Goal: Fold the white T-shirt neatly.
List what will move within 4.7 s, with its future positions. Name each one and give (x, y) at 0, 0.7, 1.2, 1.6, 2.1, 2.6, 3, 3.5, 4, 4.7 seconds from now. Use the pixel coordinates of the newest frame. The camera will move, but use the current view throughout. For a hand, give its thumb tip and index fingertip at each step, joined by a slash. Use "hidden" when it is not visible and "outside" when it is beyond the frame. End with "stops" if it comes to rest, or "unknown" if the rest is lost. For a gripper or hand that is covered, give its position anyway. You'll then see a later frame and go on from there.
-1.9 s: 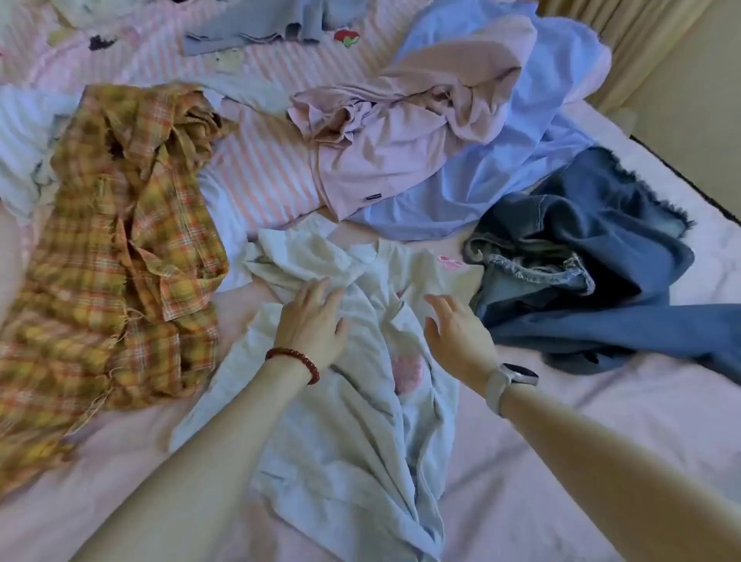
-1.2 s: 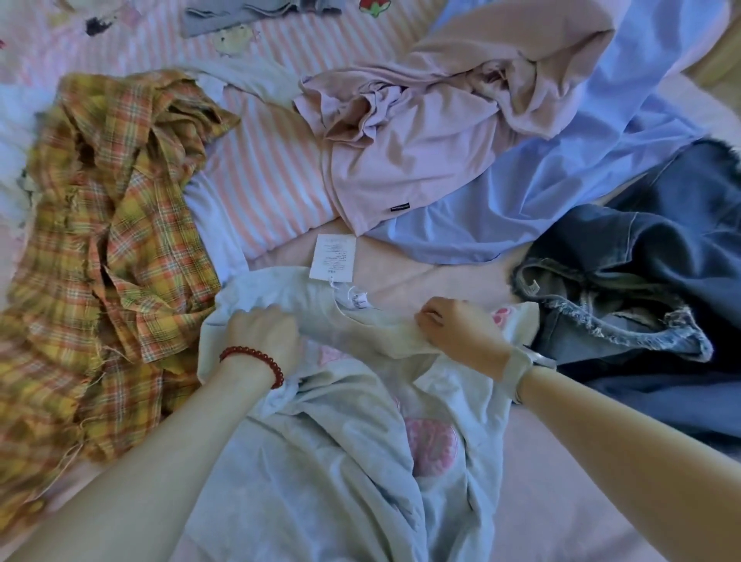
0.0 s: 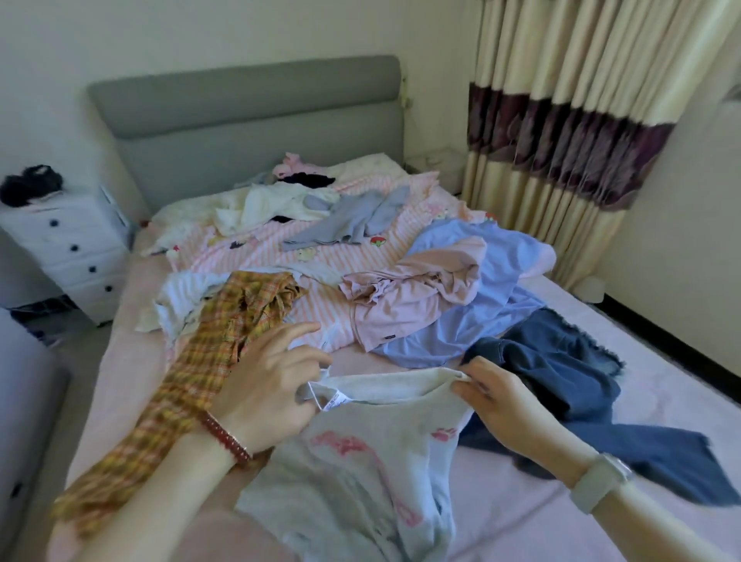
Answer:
white T-shirt with pink paw prints: (365, 463) hidden outside (337, 522) (340, 527) (353, 546) (367, 561) (365, 545) (365, 545) (350, 539)

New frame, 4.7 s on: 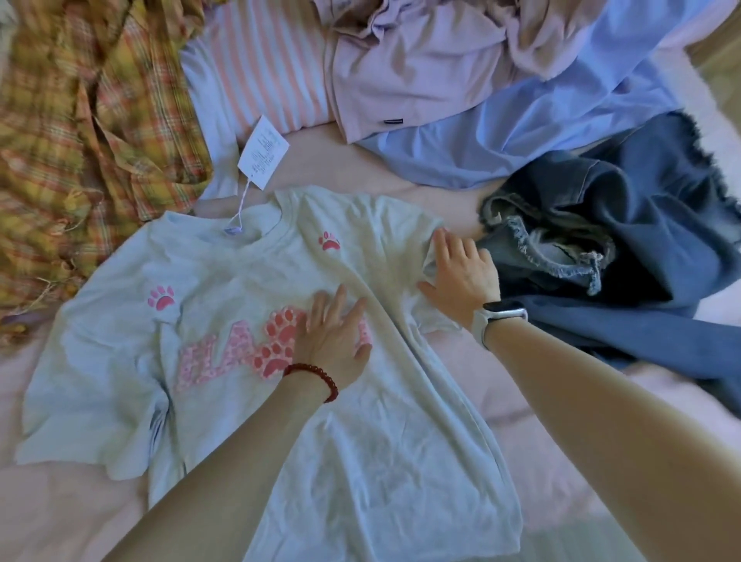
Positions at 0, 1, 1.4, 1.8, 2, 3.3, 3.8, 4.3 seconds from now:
white T-shirt with pink paw prints: (295, 400) (331, 372) (306, 390) (306, 393) (310, 391) (310, 393) (304, 392) (308, 397)
left hand: (366, 336)/(362, 291) (395, 246)/(402, 249) (382, 276)/(378, 283) (382, 284)/(368, 291) (369, 283)/(369, 298) (364, 197)/(359, 206) (350, 258)/(341, 261) (335, 288)/(330, 284)
right hand: (421, 279)/(441, 230) (480, 215)/(470, 211) (448, 311)/(436, 290) (440, 326)/(429, 316) (441, 323)/(429, 321) (437, 311)/(440, 316) (410, 344)/(407, 323) (408, 361)/(401, 345)

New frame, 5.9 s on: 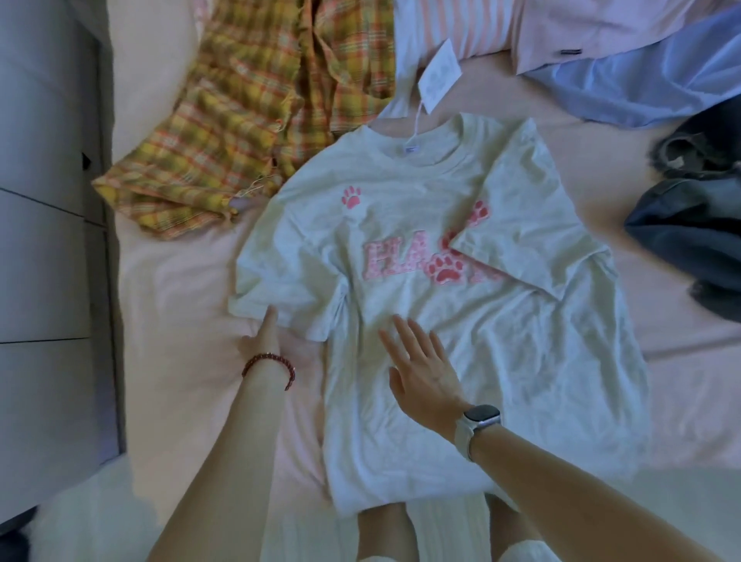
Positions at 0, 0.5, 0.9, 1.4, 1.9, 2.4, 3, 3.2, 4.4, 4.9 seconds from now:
white T-shirt with pink paw prints: (463, 313) (438, 310) (421, 305) (444, 304) (458, 291) (464, 285) (464, 296) (462, 300) (476, 279) (467, 279)
left hand: (274, 304)/(258, 332) (183, 261)/(181, 271) (181, 240)/(183, 244) (306, 268)/(313, 253) (361, 188)/(339, 189) (360, 191)/(363, 171) (382, 274)/(375, 239) (385, 299)/(381, 263) (455, 255)/(444, 212) (397, 209)/(399, 180)
right hand: (395, 368)/(386, 335) (313, 336)/(309, 304) (289, 302)/(283, 298) (346, 300)/(355, 300) (434, 247)/(429, 257) (427, 260)/(431, 283) (440, 264)/(454, 256) (431, 282)/(433, 284) (484, 218)/(490, 220) (458, 186)/(453, 162)

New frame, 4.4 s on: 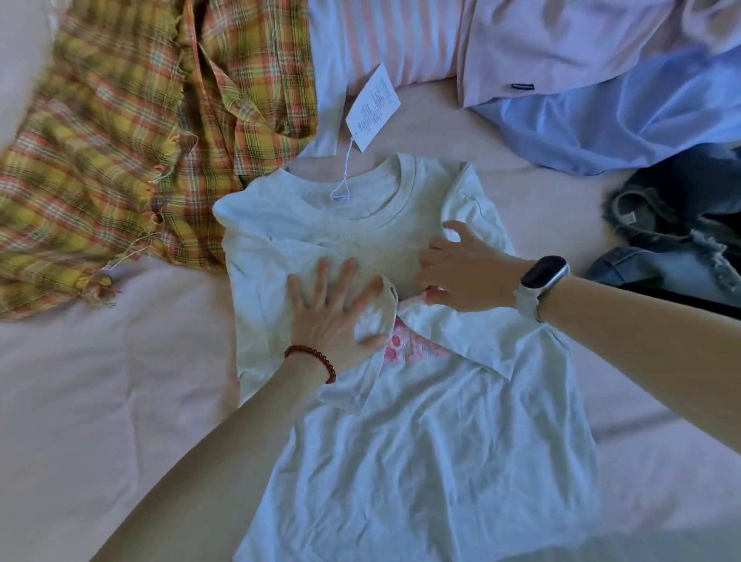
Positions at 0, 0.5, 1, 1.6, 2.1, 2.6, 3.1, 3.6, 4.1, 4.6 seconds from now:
white T-shirt with pink paw prints: (411, 365) (401, 365) (398, 355) (417, 462) (419, 469) (417, 467) (421, 471) (432, 462) (420, 395) (406, 391)
left hand: (388, 333)/(377, 274) (319, 275)/(320, 241) (295, 207)/(253, 182) (316, 451)/(316, 436) (334, 534)/(313, 526) (341, 453)/(321, 380) (305, 382)/(293, 346) (279, 312)/(268, 291) (247, 376)/(255, 355) (293, 490)/(294, 458)
right hand: (420, 289)/(428, 288) (389, 253)/(385, 218) (414, 182)/(426, 164) (503, 389)/(505, 381) (521, 494)/(523, 489) (483, 411)/(472, 372) (484, 340)/(478, 309) (529, 264)/(526, 252) (573, 330)/(567, 316) (527, 471)/(508, 431)

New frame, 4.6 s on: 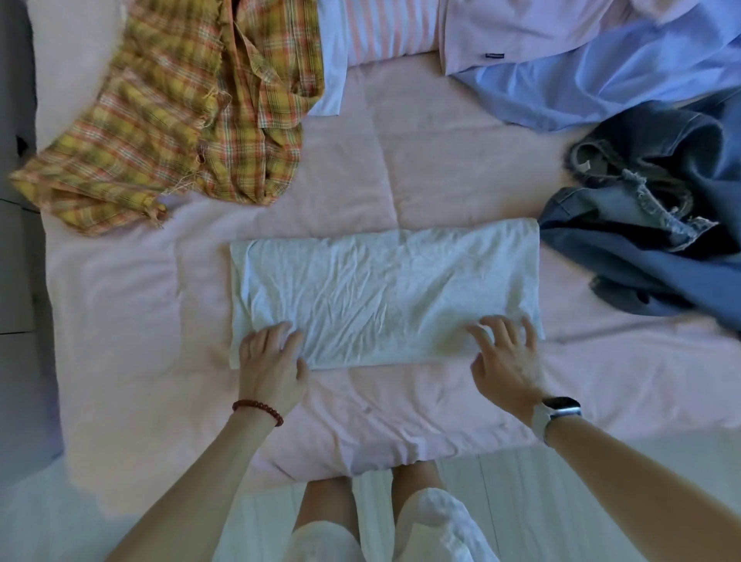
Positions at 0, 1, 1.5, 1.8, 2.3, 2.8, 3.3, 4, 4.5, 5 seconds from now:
white T-shirt with pink paw prints: (388, 295) (384, 293) (384, 293) (382, 296) (333, 294) (293, 301) (290, 300) (299, 306) (302, 301) (306, 304)
left hand: (297, 364)/(299, 343) (330, 283)/(307, 248) (330, 317)/(310, 287) (378, 335)/(369, 302) (286, 318)/(295, 307) (232, 313)/(246, 319) (243, 320)/(237, 312) (258, 339)/(237, 331) (261, 354)/(228, 314) (296, 300)/(293, 267)
right hand: (481, 357)/(469, 329) (490, 266)/(499, 237) (518, 302)/(534, 278) (516, 298)/(518, 305) (384, 277)/(380, 278) (285, 362)/(290, 328) (367, 351)/(332, 314) (343, 348)/(334, 321) (298, 298)/(290, 271) (328, 321)/(323, 288)

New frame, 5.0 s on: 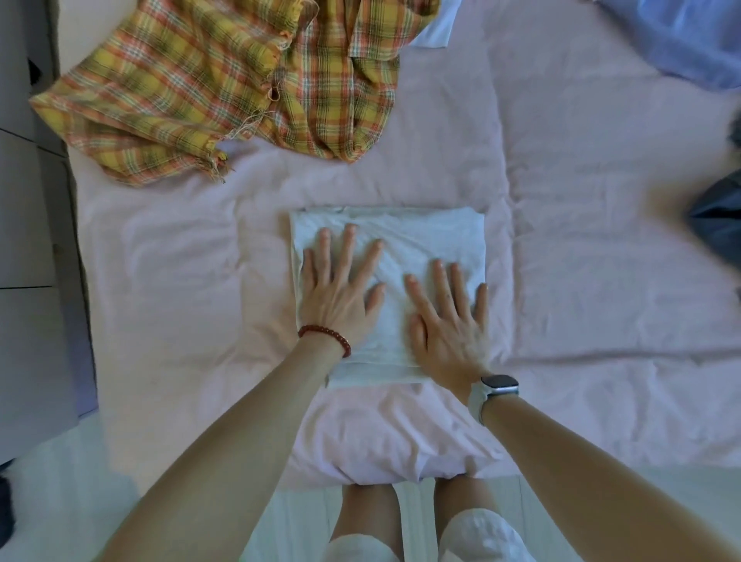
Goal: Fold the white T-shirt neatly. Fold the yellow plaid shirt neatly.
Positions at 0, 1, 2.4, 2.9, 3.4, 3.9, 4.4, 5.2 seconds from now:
white T-shirt with pink paw prints: (389, 292) (388, 295) (245, 354) stops
yellow plaid shirt: (249, 81) (249, 81) (249, 81) outside hidden hidden hidden hidden
left hand: (381, 287)/(374, 245) (304, 264)/(270, 231) (303, 244)/(275, 194) (316, 235)/(292, 196) (314, 191)/(321, 174) unknown
right hand: (416, 315)/(411, 274) (463, 266)/(483, 233) (376, 208)/(386, 170) (369, 28)/(376, 16) (484, 153)/(476, 141) unknown

